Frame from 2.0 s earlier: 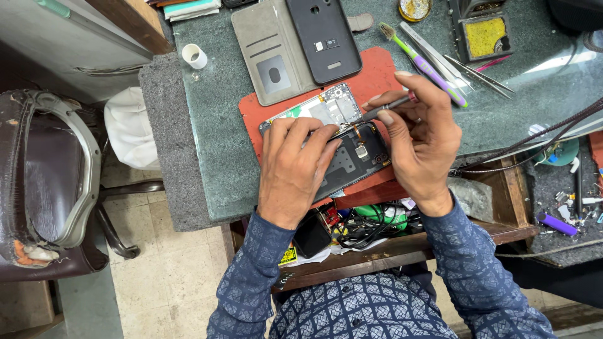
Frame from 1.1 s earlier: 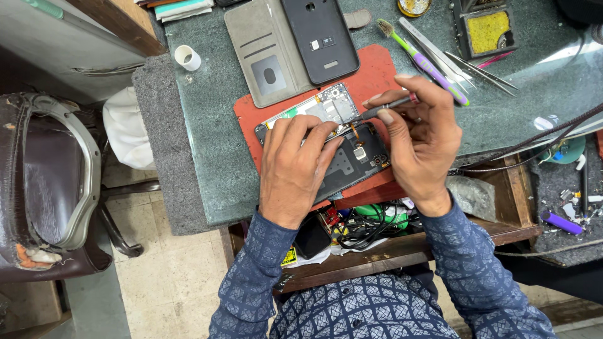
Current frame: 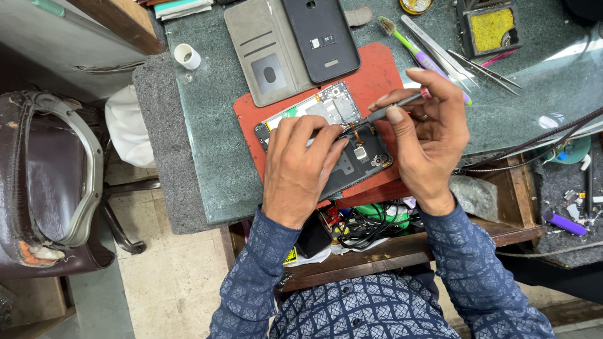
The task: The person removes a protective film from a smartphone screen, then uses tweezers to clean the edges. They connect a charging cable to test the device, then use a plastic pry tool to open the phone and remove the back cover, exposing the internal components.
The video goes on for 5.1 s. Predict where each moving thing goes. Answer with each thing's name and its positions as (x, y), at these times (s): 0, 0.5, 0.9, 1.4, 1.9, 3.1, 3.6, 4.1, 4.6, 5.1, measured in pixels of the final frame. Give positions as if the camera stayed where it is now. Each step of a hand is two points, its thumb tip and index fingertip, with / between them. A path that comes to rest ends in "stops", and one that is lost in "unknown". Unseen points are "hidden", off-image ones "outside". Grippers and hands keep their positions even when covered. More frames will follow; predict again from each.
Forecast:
smartphone body with exposed internals: (312, 111) (309, 117) (311, 116) (309, 117) (310, 117) (263, 106) (286, 124) (289, 127) stops
precision screwdriver with red cap: (384, 111) (407, 108) (405, 113) (405, 113) (410, 115) (415, 94) (405, 94) stops
left hand: (343, 146)/(337, 129) (340, 154)/(334, 143) (340, 132)/(330, 129) (330, 137)/(333, 129) (316, 135)/(294, 97) (213, 98)/(300, 69) (237, 103)/(313, 91) (242, 104)/(319, 90) (244, 103)/(327, 96) (247, 102)/(329, 98)
right hand: (391, 105)/(415, 77) (420, 93)/(450, 64) (415, 96)/(445, 67) (412, 98)/(443, 69) (420, 96)/(447, 67) (412, 96)/(407, 86) (330, 129)/(322, 130) (324, 134)/(320, 137) (324, 132)/(323, 139) (328, 134)/(326, 141)

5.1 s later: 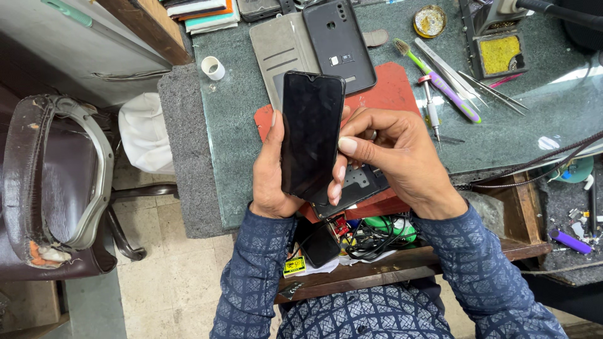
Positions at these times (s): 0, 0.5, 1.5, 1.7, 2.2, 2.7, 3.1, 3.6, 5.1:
smartphone body with exposed internals: (312, 137) (293, 127) (298, 133) (321, 136) (346, 141) (346, 142) (344, 142) (342, 144) (347, 139)
black phone back cover with orange flex cable: (358, 182) (358, 182) (343, 65) stops
precision screwdriver with red cap: (432, 109) (432, 109) hidden hidden (431, 101) (398, 117) (382, 119) hidden hidden
left hand: (268, 112)/(346, 111) (245, 116)/(323, 93) (254, 130)/(322, 111) (301, 148)/(337, 113) (364, 168)/(340, 110) (363, 167)/(343, 111) (363, 167)/(344, 113) (363, 167)/(345, 114) (378, 136)/(368, 104)
right hand: (347, 144)/(344, 151) (370, 181)/(367, 129) (350, 99)/(367, 25) (382, 77)/(406, 16) (426, 105)/(434, 89) (406, 124)/(423, 97) (392, 127)/(390, 94) (363, 133)/(357, 110) (381, 123)/(367, 101)

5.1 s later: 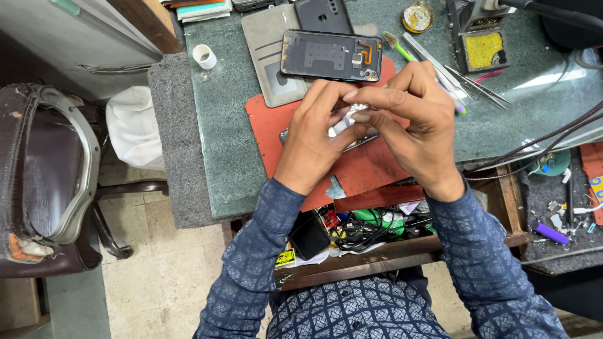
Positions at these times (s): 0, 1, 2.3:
left hand: (368, 127)/(358, 94) (360, 131)/(352, 100) (329, 107)/(323, 106)
right hand: (371, 113)/(357, 90) (366, 119)/(347, 93) (378, 96)/(393, 53)

